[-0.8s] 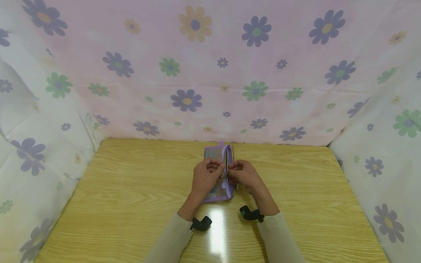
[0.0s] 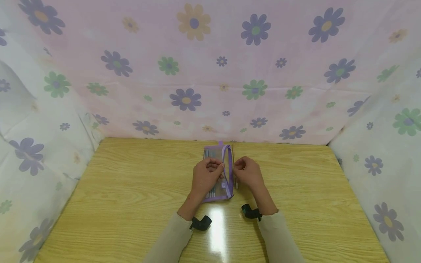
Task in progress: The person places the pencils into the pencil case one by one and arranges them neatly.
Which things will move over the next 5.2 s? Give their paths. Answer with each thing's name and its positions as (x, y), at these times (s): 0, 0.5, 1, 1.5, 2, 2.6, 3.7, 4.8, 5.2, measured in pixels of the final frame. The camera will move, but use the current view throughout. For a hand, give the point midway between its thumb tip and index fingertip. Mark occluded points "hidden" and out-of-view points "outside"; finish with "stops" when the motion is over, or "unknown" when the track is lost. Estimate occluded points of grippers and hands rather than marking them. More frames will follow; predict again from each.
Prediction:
yellow pencil: (236, 172) (235, 170) (239, 169) (242, 170) (244, 173) (245, 174) (240, 177) (232, 173) (230, 172)
right hand: (231, 168) (233, 169) (238, 172) (242, 175) (242, 177) (243, 178) (237, 177) (227, 173) (226, 173)

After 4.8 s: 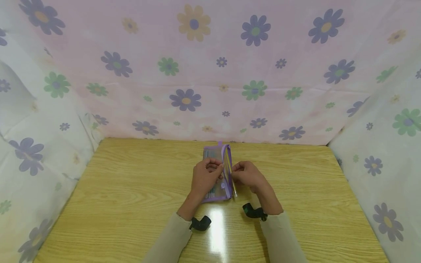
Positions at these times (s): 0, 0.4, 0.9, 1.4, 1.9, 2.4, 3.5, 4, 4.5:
right hand: (227, 173) (226, 173) (227, 172) (225, 171) (222, 173) (222, 172) (238, 165) (240, 164) (241, 163)

